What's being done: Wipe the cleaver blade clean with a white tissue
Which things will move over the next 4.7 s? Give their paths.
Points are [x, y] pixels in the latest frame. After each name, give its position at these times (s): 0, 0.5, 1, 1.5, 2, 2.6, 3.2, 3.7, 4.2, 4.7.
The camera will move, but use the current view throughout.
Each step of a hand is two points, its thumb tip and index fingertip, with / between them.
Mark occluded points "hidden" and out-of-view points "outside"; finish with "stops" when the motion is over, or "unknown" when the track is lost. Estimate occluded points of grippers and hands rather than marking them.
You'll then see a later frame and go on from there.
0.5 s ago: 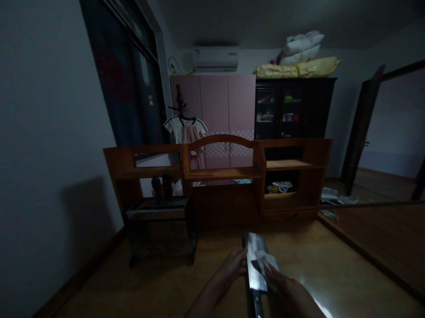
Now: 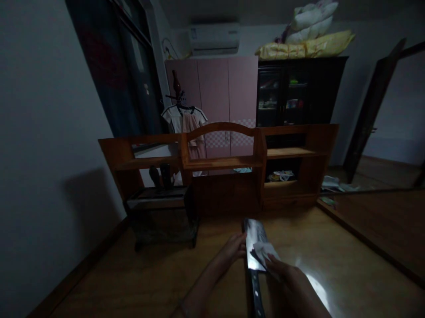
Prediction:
steel cleaver with black handle: [254, 261] [254, 263] [255, 264] [254, 263] [255, 264] [255, 263] [254, 263] [250, 259] [246, 255] [246, 256]
white tissue: [264, 253] [266, 259] [267, 253] [260, 255] [254, 255] [253, 254] [251, 251] [243, 248] [247, 239] [252, 240]
right hand: [272, 273]/[255, 257] [283, 287]/[263, 262] [280, 288]/[260, 257] [283, 294]/[261, 262] [275, 290]/[254, 261] [276, 288]/[254, 261] [271, 281]/[248, 257] [260, 278]/[239, 255] [263, 271]/[244, 246] [257, 263]/[248, 245]

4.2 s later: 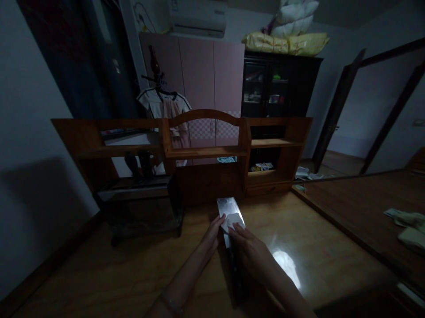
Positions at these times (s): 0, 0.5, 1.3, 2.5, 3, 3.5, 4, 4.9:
white tissue: [232, 223] [236, 223] [226, 227] [241, 226] [245, 228] [224, 237] [246, 225] [233, 239]
right hand: [246, 249]/[229, 230] [240, 242]/[233, 228] [237, 249]/[229, 230] [249, 251]/[239, 229] [252, 243]/[241, 230] [232, 253]/[220, 236] [251, 246]/[244, 229] [245, 261]/[234, 242]

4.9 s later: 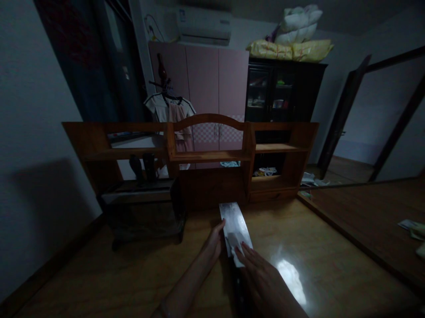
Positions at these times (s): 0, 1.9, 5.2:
steel cleaver with black handle: [234, 246] [233, 234] [232, 237]
white tissue: [236, 248] [232, 239] [232, 219]
right hand: [249, 272]/[238, 251] [244, 254]/[228, 238] [239, 235]/[231, 222]

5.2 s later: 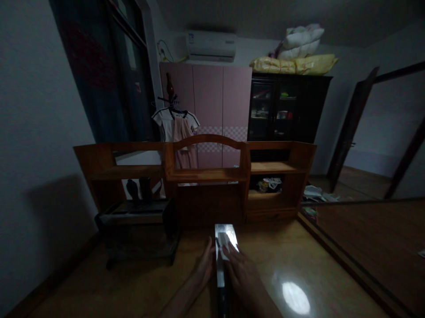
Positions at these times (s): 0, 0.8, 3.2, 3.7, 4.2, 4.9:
steel cleaver with black handle: [223, 263] [225, 279] [232, 285] [229, 293] stops
white tissue: [224, 244] [227, 243] [250, 227] [231, 240] [225, 247] [222, 247]
left hand: [214, 239]/[227, 245] [214, 239]/[226, 254] [216, 240]/[228, 261] [218, 241]/[230, 260] [218, 241]/[229, 260] [223, 246]/[229, 254]
right hand: [229, 264]/[223, 247] [231, 263]/[225, 246] [253, 241]/[246, 233] [238, 260]/[232, 246] [235, 266]/[226, 248] [233, 265]/[223, 248]

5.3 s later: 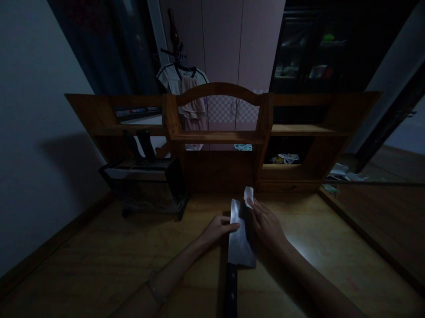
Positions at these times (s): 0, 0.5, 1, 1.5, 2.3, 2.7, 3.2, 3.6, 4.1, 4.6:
white tissue: [249, 196] [252, 202] [240, 207] [231, 212] [237, 203] [254, 197] [237, 209] [246, 207] [235, 205] [250, 199]
right hand: [251, 214]/[248, 201] [253, 211]/[251, 210] [246, 225]/[239, 213] [241, 231]/[232, 214] [245, 222]/[238, 206] [255, 212]/[251, 202] [243, 227]/[236, 213] [250, 221]/[247, 220] [243, 224]/[236, 207] [252, 217]/[248, 204]

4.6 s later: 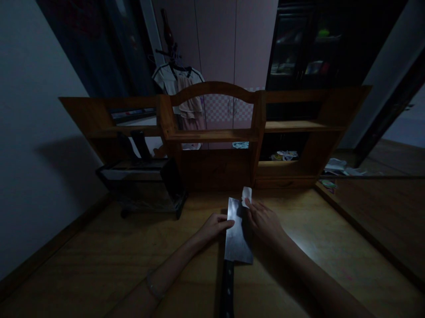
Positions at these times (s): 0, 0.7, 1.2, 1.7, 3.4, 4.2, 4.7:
steel cleaver with black handle: [234, 250] [233, 248] [232, 246] hidden hidden [230, 236] [230, 236]
white tissue: [246, 196] [246, 199] [243, 204] [232, 209] [222, 225] stops
left hand: [235, 222]/[236, 228] [233, 220]/[234, 223] [229, 212]/[232, 216] unknown
right hand: [248, 213]/[245, 201] [248, 216]/[244, 203] [247, 222]/[242, 208] [241, 233]/[232, 216] [234, 244]/[222, 224] stops

